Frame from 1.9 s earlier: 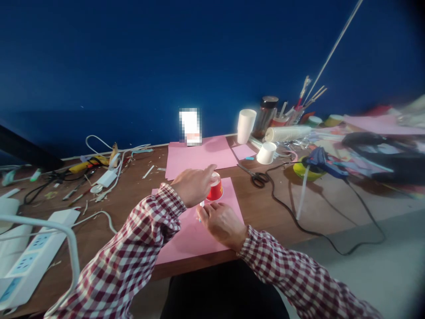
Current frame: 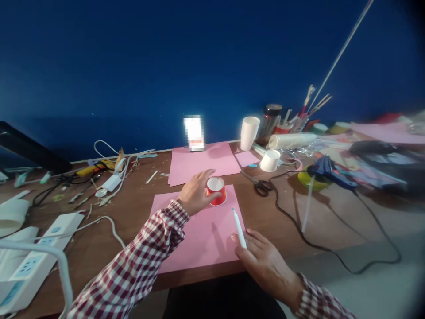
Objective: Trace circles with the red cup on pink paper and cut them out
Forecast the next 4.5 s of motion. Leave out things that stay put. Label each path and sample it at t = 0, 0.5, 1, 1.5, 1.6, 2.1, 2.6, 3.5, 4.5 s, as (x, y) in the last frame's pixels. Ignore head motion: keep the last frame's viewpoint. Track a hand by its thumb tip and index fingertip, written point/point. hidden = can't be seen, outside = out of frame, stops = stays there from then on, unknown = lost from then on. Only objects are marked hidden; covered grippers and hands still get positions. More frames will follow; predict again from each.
red paper cup: (216, 191) (180, 192) (184, 232) (176, 231) (177, 229) (179, 219) (178, 217) (180, 217) (185, 216)
white marker with blue end: (239, 229) (257, 209) (249, 200) (192, 203) (193, 203) (195, 195) (195, 193) (197, 192) (209, 172)
left hand: (220, 193)/(216, 171) (177, 197)/(162, 171) (186, 242)/(173, 210) (183, 256)/(172, 243) (179, 257)/(174, 246) (177, 255)/(174, 248) (177, 253)/(175, 248) (174, 252)/(174, 241) (198, 237)/(191, 216)
right hand: (243, 254)/(234, 254) (261, 228)/(250, 225) (249, 223)/(242, 218) (181, 245)/(182, 217) (182, 236)/(183, 215) (184, 227)/(187, 208) (182, 226)/(187, 209) (182, 227)/(187, 207) (211, 172)/(207, 166)

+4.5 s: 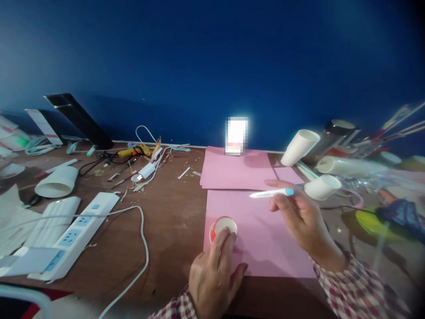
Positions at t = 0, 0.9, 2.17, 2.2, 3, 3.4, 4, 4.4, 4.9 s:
white marker with blue end: (272, 193) (197, 211) (189, 225) (189, 225) (190, 225) (191, 226) (196, 216) (206, 204) (229, 201)
right hand: (277, 196)/(267, 184) (192, 206)/(200, 211) (179, 226)/(189, 226) (179, 226)/(189, 226) (180, 227)/(191, 226) (181, 228)/(192, 227) (187, 212)/(196, 214) (201, 195)/(209, 201) (231, 192)/(231, 197)

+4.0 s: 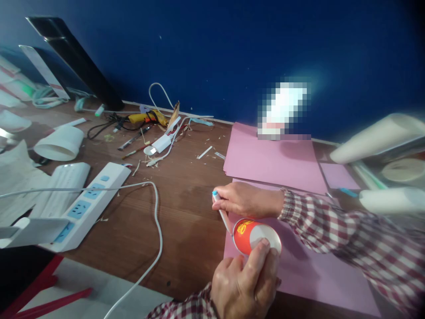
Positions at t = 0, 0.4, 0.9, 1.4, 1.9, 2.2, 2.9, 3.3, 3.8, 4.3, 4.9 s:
red paper cup: (255, 238) (255, 238) (256, 239) (264, 247) (273, 258) (279, 266) (276, 270) (276, 268) (277, 270) (276, 267) (277, 266)
white marker with blue end: (223, 214) (236, 200) (266, 200) (299, 227) (308, 270) (304, 293) (249, 315) (245, 301) (244, 296) (252, 298) (288, 305)
left hand: (274, 274)/(272, 251) (269, 271)/(272, 248) (269, 272)/(271, 248) (257, 274)/(273, 250) (261, 278)/(273, 245) (259, 279)/(277, 243) (258, 270)/(277, 233) (259, 271)/(275, 238) stops
right hand: (212, 207)/(222, 210) (231, 188)/(239, 195) (273, 191)/(267, 195) (313, 229)/(300, 225) (318, 279)/(306, 265) (305, 302)/(300, 289) outside outside/(240, 304) (243, 318)/(238, 298) outside/(245, 299) (295, 318)/(286, 304)

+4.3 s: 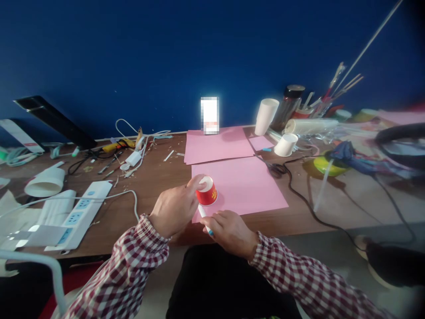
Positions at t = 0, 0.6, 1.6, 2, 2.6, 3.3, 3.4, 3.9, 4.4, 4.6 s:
red paper cup: (207, 191) (208, 190) (209, 190) (206, 188) (186, 182) (209, 176) (204, 176) (201, 175) (208, 179) (227, 183)
white marker with blue end: (205, 220) (222, 211) (259, 181) (254, 184) (239, 181) (241, 188) (254, 186) (256, 184) (245, 202) (274, 190)
left hand: (196, 193)/(204, 177) (196, 194)/(203, 176) (205, 196)/(205, 179) (204, 194)/(205, 187) (181, 190)/(177, 179) (203, 189)/(202, 176) (199, 189)/(197, 175) (197, 188)/(194, 174) (201, 192)/(199, 177) (222, 194)/(223, 182)
right hand: (205, 228)/(202, 223) (227, 216)/(220, 210) (258, 187)/(252, 179) (256, 206)/(246, 202) (243, 199)/(238, 201) (253, 207)/(243, 210) (256, 203)/(251, 208) (258, 202)/(253, 204) (245, 227)/(244, 226) (261, 213)/(264, 210)

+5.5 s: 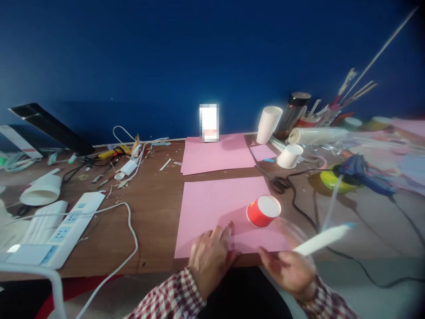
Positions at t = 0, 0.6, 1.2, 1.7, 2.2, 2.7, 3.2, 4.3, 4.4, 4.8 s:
red paper cup: (263, 211) (263, 211) (260, 216) (219, 210) (213, 210) (212, 208) (212, 205) (208, 201) (210, 202) (211, 203)
white marker with blue end: (323, 240) (255, 250) (296, 195) (249, 188) (243, 189) (248, 189) (248, 190) (247, 190) (249, 190) (259, 190)
pink paper sheet: (230, 214) (228, 225) (229, 213) stops
left hand: (236, 249)/(231, 223) (235, 301)/(226, 294) (235, 274)/(234, 246) (236, 274)/(232, 243) (236, 272)/(232, 241) (245, 256)/(247, 245) (257, 265)/(261, 262) (244, 245)/(234, 210) (245, 241)/(233, 205) (242, 235)/(234, 206)
right hand: (261, 244)/(277, 262) (251, 265)/(249, 274) (261, 219)/(274, 207) (226, 218)/(234, 206) (223, 220)/(229, 209) (224, 220)/(233, 205) (225, 223)/(234, 208) (229, 217)/(234, 206) (226, 218)/(229, 205) (243, 220)/(238, 198)

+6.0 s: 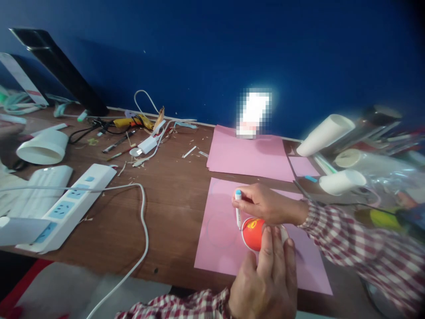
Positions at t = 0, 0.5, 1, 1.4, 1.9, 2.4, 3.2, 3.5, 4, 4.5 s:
red paper cup: (262, 235) (262, 234) (262, 234) (263, 234) (266, 235) (286, 238) (296, 267) stops
white marker with blue end: (238, 210) (237, 211) (237, 211) (241, 205) (266, 201) (303, 229) (296, 301) outside (250, 287) (247, 278)
left hand: (288, 271)/(290, 242) (288, 270)/(290, 241) (287, 270)/(290, 241) (285, 267)/(290, 240) (276, 265)/(296, 246) (270, 248)/(303, 223) (278, 252)/(309, 222) (282, 252)/(304, 217) (286, 253)/(303, 217) (292, 255)/(305, 218)
right hand: (234, 202)/(248, 208) (233, 205)/(248, 210) (232, 205)/(247, 209) (237, 197)/(248, 203) (270, 192)/(267, 197) (306, 229)/(298, 228) (297, 312)/(291, 301) outside (251, 296)/(244, 279) (246, 289)/(241, 272)

